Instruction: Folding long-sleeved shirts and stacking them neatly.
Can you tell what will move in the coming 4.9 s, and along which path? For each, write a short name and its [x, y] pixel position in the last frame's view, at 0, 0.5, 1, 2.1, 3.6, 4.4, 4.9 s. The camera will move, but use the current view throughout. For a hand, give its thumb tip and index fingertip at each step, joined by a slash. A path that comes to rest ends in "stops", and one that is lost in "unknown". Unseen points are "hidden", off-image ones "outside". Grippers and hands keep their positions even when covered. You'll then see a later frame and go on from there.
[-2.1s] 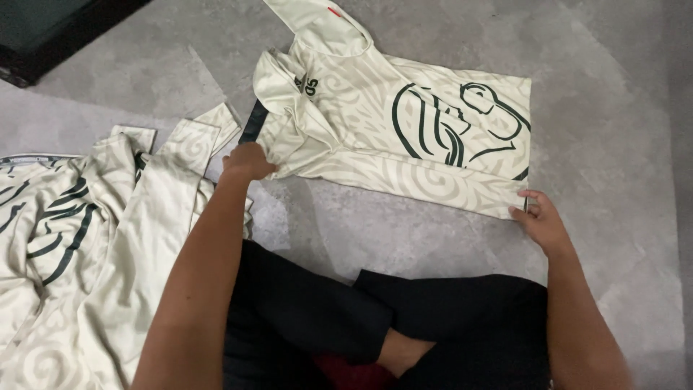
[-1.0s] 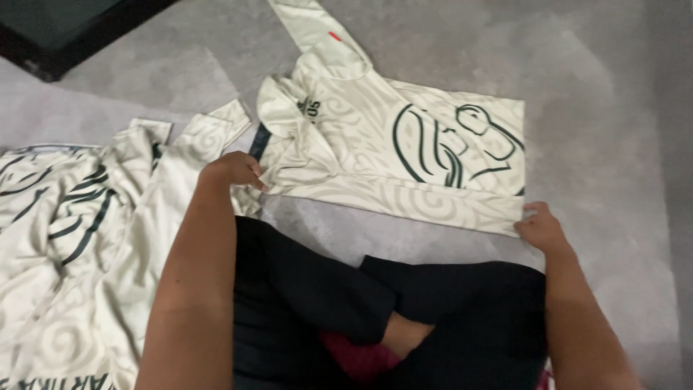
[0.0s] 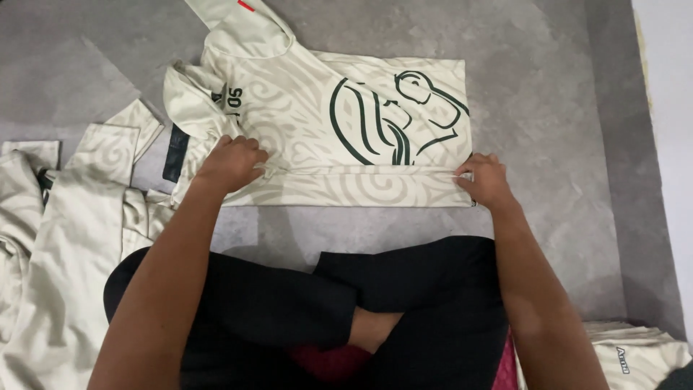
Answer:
cream long-sleeved shirt with dark green print: [329, 130] [332, 125] [336, 131] [328, 143] [332, 150] [329, 148] [324, 150]
left hand: [259, 170]/[259, 163] [270, 190]/[259, 177] [256, 212]/[241, 194] [212, 205]/[208, 197] [190, 144]/[178, 173] [232, 167]/[230, 148] [227, 198]/[220, 186]
right hand: [459, 181]/[459, 178] [469, 189]/[466, 182] [466, 198]/[468, 206] [453, 196]/[470, 201] [446, 187]/[449, 166] [399, 198]/[395, 184] [286, 152]/[292, 145]

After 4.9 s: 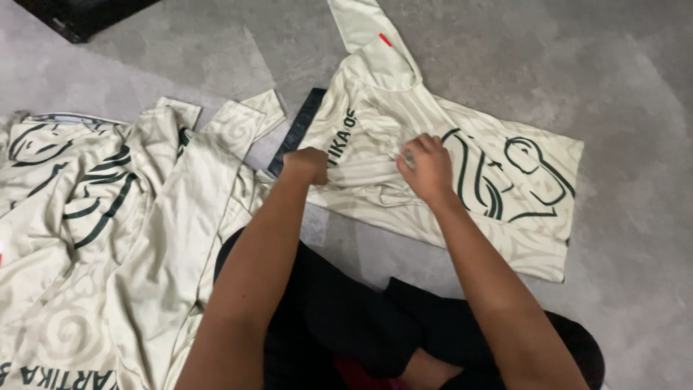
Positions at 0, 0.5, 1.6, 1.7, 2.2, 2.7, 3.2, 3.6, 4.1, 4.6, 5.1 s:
cream long-sleeved shirt with dark green print: [431, 168] [429, 174] [438, 160] [439, 160] [439, 169] [443, 173] [439, 166] [446, 167] [442, 164] [438, 162] [446, 157]
left hand: [322, 184]/[317, 171] [327, 179]/[318, 171] [303, 166]/[299, 160] [302, 161]/[299, 152] [300, 174]/[299, 159] [310, 164]/[305, 157] [373, 197]/[390, 165] [364, 143]/[372, 123] [380, 167]/[392, 139] [375, 168]/[384, 170] [386, 182]/[380, 172]
right hand: [397, 159]/[405, 155] [456, 147]/[457, 144] [543, 211]/[547, 204] [564, 208]/[564, 200] [588, 220]/[583, 223] [485, 231]/[488, 213] [495, 205]/[493, 197] [494, 221]/[503, 186] [529, 224]/[535, 214] [552, 243]/[554, 237] [532, 223]/[532, 215]

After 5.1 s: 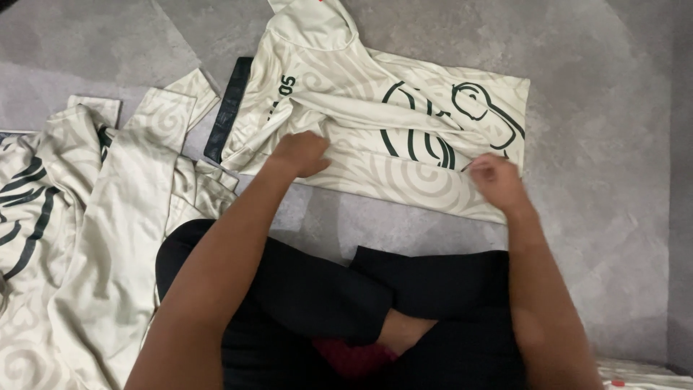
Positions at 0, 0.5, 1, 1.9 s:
cream long-sleeved shirt with dark green print: [379, 126] [381, 135] [369, 139] [378, 137]
left hand: [326, 162]/[319, 153] [255, 168]/[241, 178] [232, 166]/[218, 153] [269, 120]/[271, 118]
right hand: [472, 174]/[471, 166] [453, 201]/[453, 211] [442, 202]/[445, 212] [477, 154]/[476, 148]

